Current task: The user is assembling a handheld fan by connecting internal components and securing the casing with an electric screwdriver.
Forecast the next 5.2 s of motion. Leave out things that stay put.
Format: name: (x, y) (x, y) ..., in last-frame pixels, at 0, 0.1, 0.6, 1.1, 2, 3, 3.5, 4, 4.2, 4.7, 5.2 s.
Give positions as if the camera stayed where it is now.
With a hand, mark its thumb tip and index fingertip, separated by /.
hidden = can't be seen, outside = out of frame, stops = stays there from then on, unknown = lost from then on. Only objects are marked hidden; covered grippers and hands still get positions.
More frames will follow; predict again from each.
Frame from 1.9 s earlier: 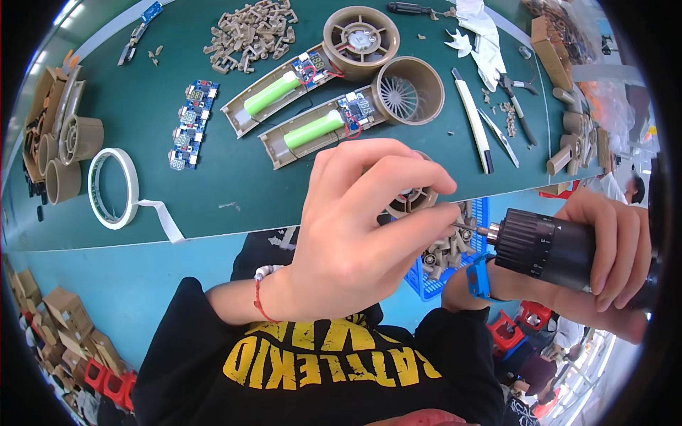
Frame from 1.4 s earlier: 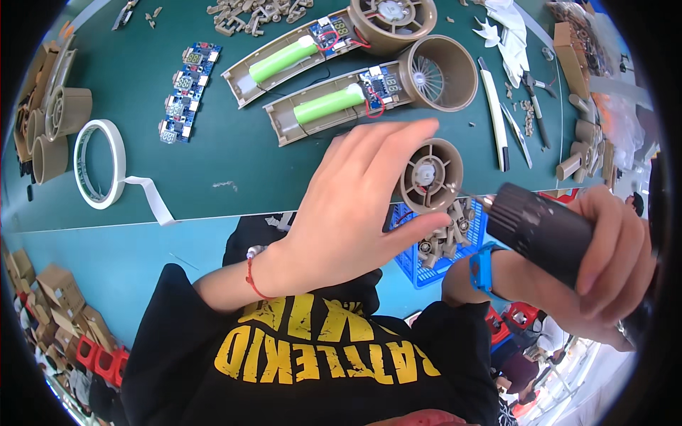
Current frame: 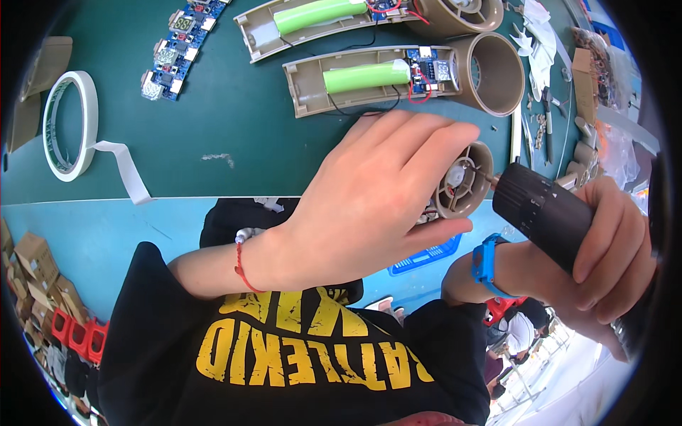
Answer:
black electric screwdriver: (563, 228) (565, 226) (559, 213) (572, 215) (584, 191) (561, 280) (560, 288) (560, 276) (557, 249) (563, 225) (569, 206)
left hand: (445, 220)/(475, 136) (446, 223)/(476, 134) (442, 210)/(474, 134) (449, 202)/(479, 129) (447, 207)/(470, 123) (462, 227)/(487, 216) (460, 235)/(480, 221) (464, 239)/(504, 149) (453, 220)/(486, 122) (451, 214)/(482, 125) (455, 213)/(485, 133)

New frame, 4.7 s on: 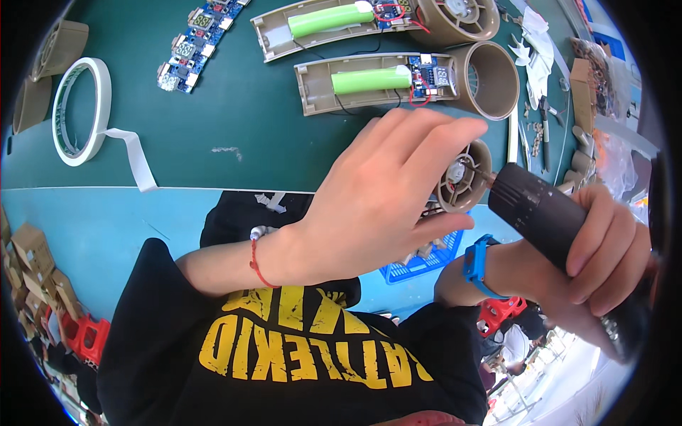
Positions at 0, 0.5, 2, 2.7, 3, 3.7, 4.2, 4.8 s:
black electric screwdriver: (558, 228) (564, 207) (564, 173) stops
tan cylindrical fan motor housing: (460, 175) (462, 178) (471, 191) (481, 272) (483, 275) (488, 264) (490, 269) (485, 255)
left hand: (449, 216)/(479, 128) (453, 215)/(482, 136) (453, 245)/(479, 119) (446, 350)/(515, 227) (448, 345)/(515, 229) (452, 333)/(509, 243) (476, 338)/(492, 277) (464, 333)/(505, 239)

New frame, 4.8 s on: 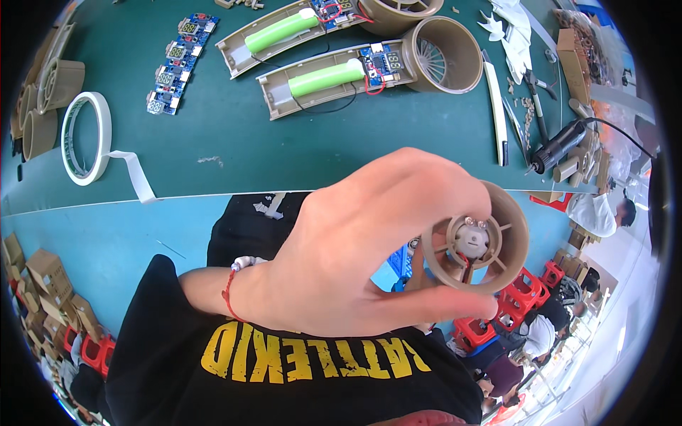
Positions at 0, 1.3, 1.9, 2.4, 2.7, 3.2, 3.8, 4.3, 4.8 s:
black electric screwdriver: (558, 146) (558, 146) (558, 146) (558, 146) (559, 143) (556, 141) (602, 217) (558, 213) (564, 217)
tan cylindrical fan motor housing: (474, 239) (442, 210) (435, 208) (419, 160) (422, 156) (420, 171) (417, 165) (441, 174) (456, 182)
left hand: (457, 325)/(484, 216) (453, 265)/(474, 209) (440, 259)/(473, 187) (426, 199)/(460, 129) (424, 186)/(454, 118) (424, 216)/(457, 131) (419, 208)/(457, 120) (436, 212)/(463, 127) (441, 213)/(453, 140)
right hand: (426, 258)/(466, 201) (425, 228)/(443, 178) (438, 229)/(448, 175) (543, 174)/(554, 164) (550, 135)/(575, 144) (554, 133)/(567, 141) (636, 221)/(636, 168) unknown

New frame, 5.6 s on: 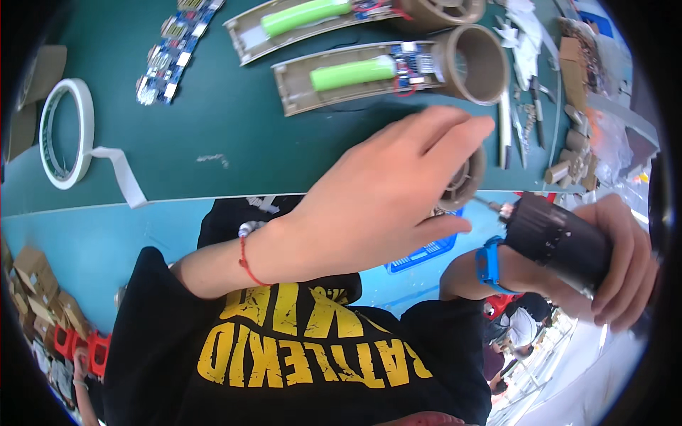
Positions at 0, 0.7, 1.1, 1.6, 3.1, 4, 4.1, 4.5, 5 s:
black electric screwdriver: (575, 249) (567, 319) (555, 321) (566, 212) (599, 186) (563, 223) (566, 224) (574, 229) (605, 253)
tan cylindrical fan motor housing: (460, 179) (415, 137) (415, 137) (455, 169) hidden (457, 165) (459, 166) (465, 170) (467, 205)
left hand: (452, 223)/(481, 128) (495, 322)/(523, 266) (482, 313)/(532, 244) (435, 195)/(464, 121) (429, 150)/(428, 116) (438, 184)/(459, 117) (440, 186)/(460, 119) (437, 190)/(458, 121) (449, 179)/(457, 113)
right hand: (628, 309)/(613, 307) (618, 333)/(616, 341) (593, 369)/(601, 366) unknown

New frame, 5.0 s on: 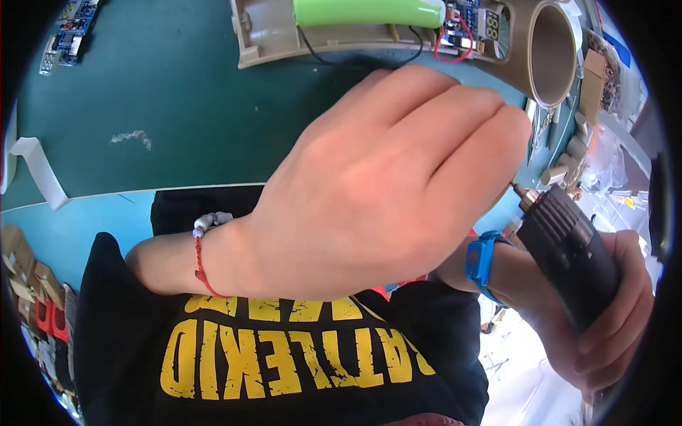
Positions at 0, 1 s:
black electric screwdriver: (578, 266) (588, 167)
tan cylindrical fan motor housing: (498, 234) (496, 343)
left hand: (469, 183)/(514, 120) (434, 344)/(541, 311)
right hand: (618, 352)/(615, 341) (606, 176)/(597, 150)

